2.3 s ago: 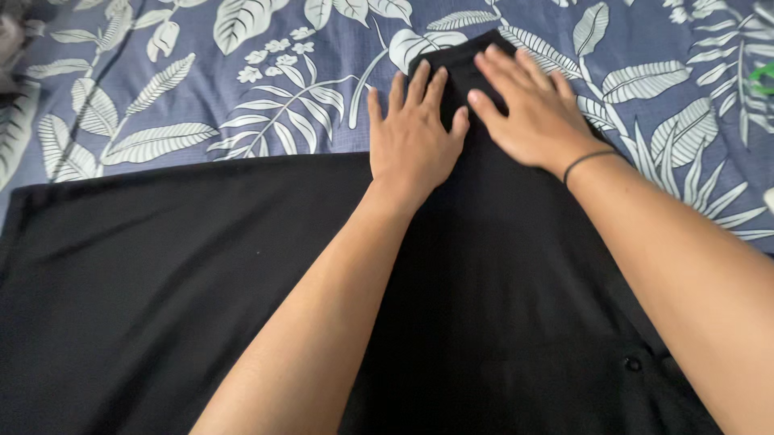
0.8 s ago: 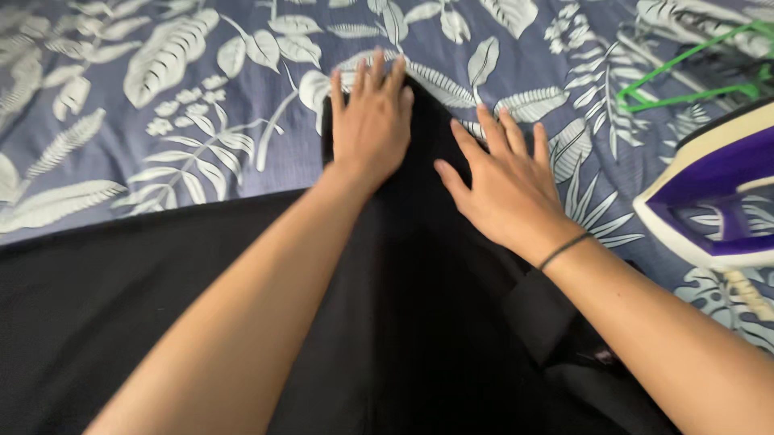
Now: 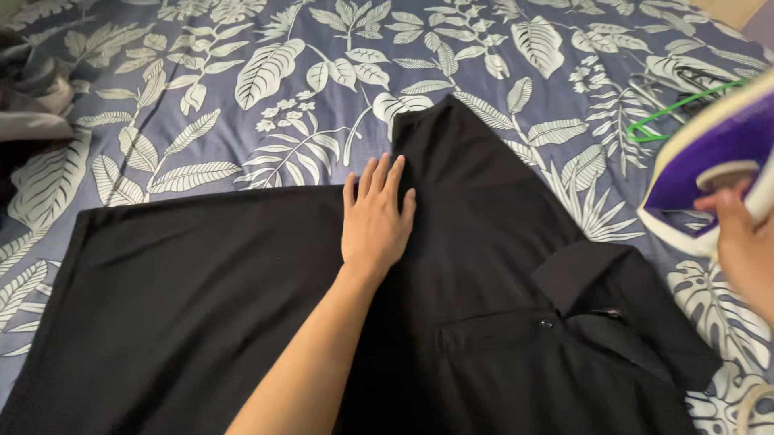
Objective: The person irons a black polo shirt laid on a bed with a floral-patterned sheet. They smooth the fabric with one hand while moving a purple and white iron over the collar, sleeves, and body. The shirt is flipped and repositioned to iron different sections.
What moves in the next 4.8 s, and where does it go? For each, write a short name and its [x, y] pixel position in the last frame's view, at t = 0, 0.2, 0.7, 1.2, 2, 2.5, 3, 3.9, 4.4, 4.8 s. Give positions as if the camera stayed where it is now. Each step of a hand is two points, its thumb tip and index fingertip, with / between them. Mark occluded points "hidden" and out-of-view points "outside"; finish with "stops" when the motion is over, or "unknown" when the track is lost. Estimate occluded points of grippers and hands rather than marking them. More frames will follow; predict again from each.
purple and white iron: [714, 169] [646, 139] [473, 200] [448, 178] [453, 195] [489, 167] [492, 197] [510, 176] [527, 211] [528, 199]
left hand: [411, 195]/[397, 157] [400, 194]/[388, 159] [386, 197]/[377, 177] [388, 202]/[382, 157] [395, 203]/[388, 168] [397, 201]/[386, 168] [401, 194]/[389, 159] [403, 167]/[392, 140] [394, 164]/[385, 165] [408, 176]/[393, 157]
right hand: [716, 202]/[714, 202] [644, 125]/[650, 125] [432, 161]/[433, 150] [413, 134]/[419, 126] [416, 154]/[423, 146] [460, 126]/[473, 119] [449, 159]/[449, 153] [474, 134]/[483, 128] [496, 168]/[506, 155] [477, 160]/[484, 152]

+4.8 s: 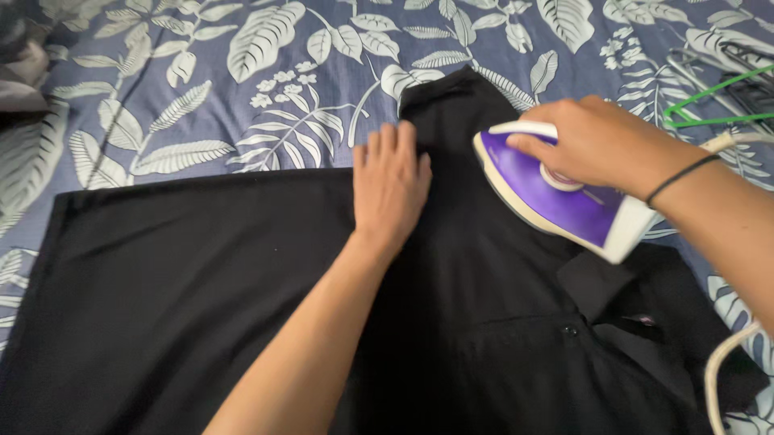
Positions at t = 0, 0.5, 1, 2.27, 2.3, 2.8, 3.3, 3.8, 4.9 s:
purple and white iron: [566, 190] [609, 236] [585, 271] [679, 190] [681, 192] [603, 230] [547, 221] [508, 196] [459, 143]
black polo shirt: [357, 302] [357, 302] [357, 302] [348, 316] [349, 316] [358, 316] [347, 297] stops
left hand: [426, 160]/[409, 137] [436, 231]/[424, 183] [432, 235]/[420, 184] [581, 298]/[561, 287] [579, 294]/[561, 285] [456, 212]/[449, 198] [393, 192]/[408, 158] [392, 184]/[390, 149] [405, 147]/[387, 104]
right hand: [512, 143]/[518, 133] [566, 219]/[602, 221] [553, 274]/[598, 241] [642, 143]/[702, 171] [643, 146]/[705, 174] [557, 200]/[602, 202] [510, 212]/[563, 191] [451, 144]/[463, 125] [417, 86]/[426, 77]

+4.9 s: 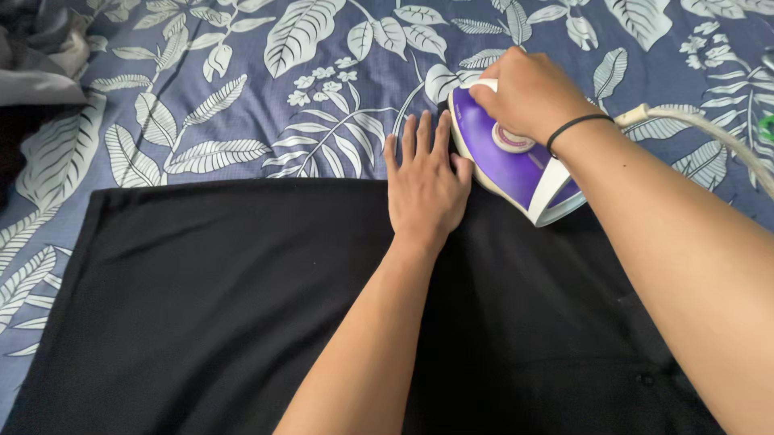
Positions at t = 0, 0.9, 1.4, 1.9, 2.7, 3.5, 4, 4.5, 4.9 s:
purple and white iron: [515, 153] [516, 165] [535, 148] [562, 185] [591, 162] [594, 176] [628, 190] [551, 181] [535, 161]
left hand: [458, 157]/[441, 110] [458, 157]/[441, 113] [459, 155]/[442, 110] [459, 154]/[455, 121] [458, 148]/[454, 118] [461, 150]/[453, 118] [458, 149]/[451, 117] [458, 151]/[447, 113] [461, 153]/[453, 117]
right hand: [474, 92]/[483, 82] [481, 112]/[486, 105] [502, 91]/[514, 84] [509, 132]/[510, 123] [541, 107]/[547, 102] [547, 122]/[557, 113] [573, 135]/[576, 129] [503, 127]/[515, 120] [499, 104]/[525, 100]

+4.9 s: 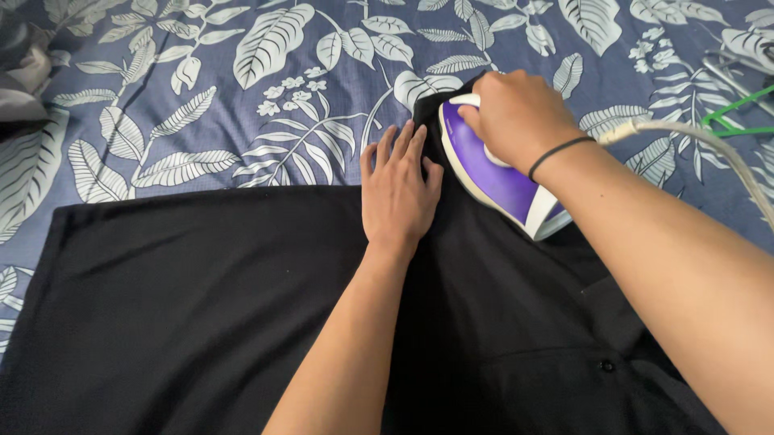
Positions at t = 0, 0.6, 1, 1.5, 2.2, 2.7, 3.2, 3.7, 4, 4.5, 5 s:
purple and white iron: [499, 167] [572, 173] [588, 212] [590, 244] [567, 279] [501, 261] [497, 251] [476, 276] [487, 279] [468, 307] [430, 271]
left hand: [428, 162]/[419, 127] [430, 157]/[420, 125] [453, 194]/[455, 160] [492, 243]/[484, 193] [432, 248]/[420, 195] [420, 247]/[408, 198] [411, 245]/[399, 196] [401, 242]/[390, 198] [400, 243]/[392, 198] [352, 242]/[336, 195] [341, 241]/[324, 196]
right hand: [462, 113]/[488, 108] [531, 120]/[548, 110] [539, 144]/[558, 145] [551, 173]/[559, 163] [511, 208]/[513, 217] [454, 196]/[463, 194] [450, 188]/[458, 184] [427, 217]/[437, 208] [424, 218]/[432, 207] [406, 257]/[408, 233] [368, 215]/[380, 207]

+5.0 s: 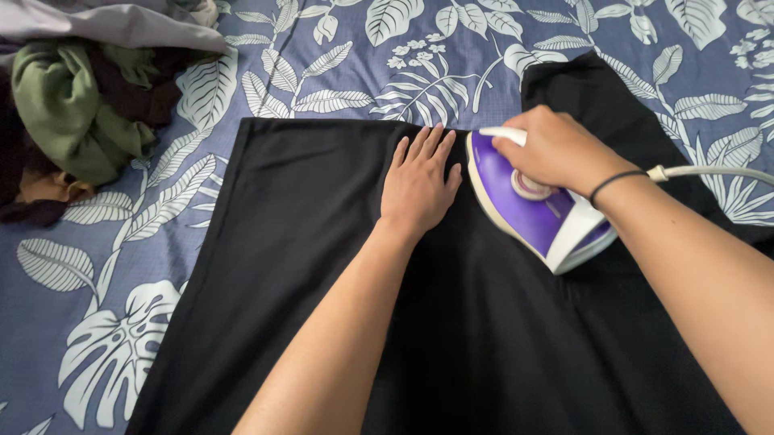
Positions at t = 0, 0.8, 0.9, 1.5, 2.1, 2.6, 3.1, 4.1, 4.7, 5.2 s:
purple and white iron: [538, 199] [503, 179] [505, 176] [490, 208] [454, 168] [381, 179] [275, 212] [324, 198] [437, 169] [487, 221]
black polo shirt: [478, 275] [478, 275] [478, 275] [478, 275] [442, 249] [426, 245] [417, 248] [420, 249] [439, 250] [470, 258]
left hand: [460, 168]/[450, 129] [421, 165]/[405, 124] [419, 164]/[403, 124] [274, 143]/[232, 119] [239, 135]/[235, 140] [231, 136]/[230, 136] [239, 140]/[232, 139] [228, 136]/[222, 136] [231, 134]/[222, 135] [336, 137]/[336, 126]
right hand: [495, 144]/[500, 143] [468, 127]/[476, 128] [463, 123]/[470, 119] [440, 163]/[440, 152] [404, 128]/[404, 121] [318, 148]/[325, 148] [195, 198]/[198, 196] [269, 160]/[292, 150] [393, 129]/[409, 124] [428, 167]/[445, 176]

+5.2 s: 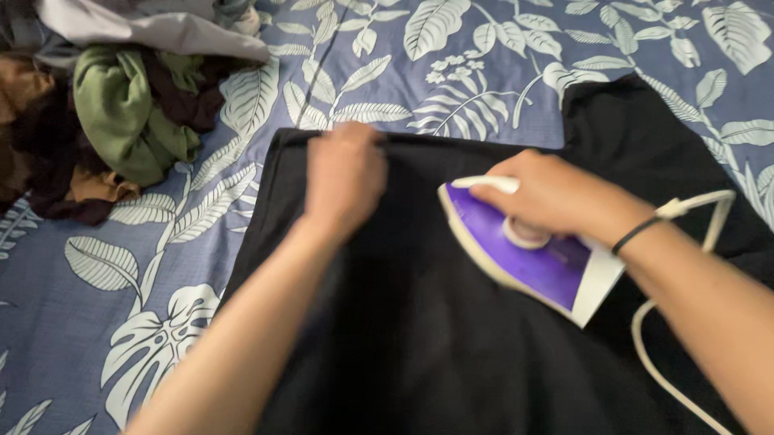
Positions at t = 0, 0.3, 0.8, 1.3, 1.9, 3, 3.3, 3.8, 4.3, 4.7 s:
purple and white iron: [532, 248] [537, 253] [614, 220] [695, 228] [682, 206] [752, 219] [751, 214] outside outside outside
black polo shirt: [502, 288] [502, 288] [502, 288] [502, 288] [502, 288] [502, 288] [502, 288] [502, 288] [502, 288] [514, 264]
left hand: [375, 153]/[376, 142] [457, 166]/[458, 150] [467, 184]/[458, 148] [473, 179]/[466, 143] [595, 199]/[594, 154] [600, 195]/[600, 149] [588, 193]/[584, 149] [583, 188]/[581, 146] [646, 196]/[663, 175] [708, 213]/[759, 196]
right hand: [473, 190]/[487, 199] [482, 201]/[509, 195] [559, 175]/[570, 162] [638, 181]/[636, 173] [643, 147]/[664, 148] [714, 156]/[738, 155] [701, 154]/[712, 171] [768, 170]/outside outside outside

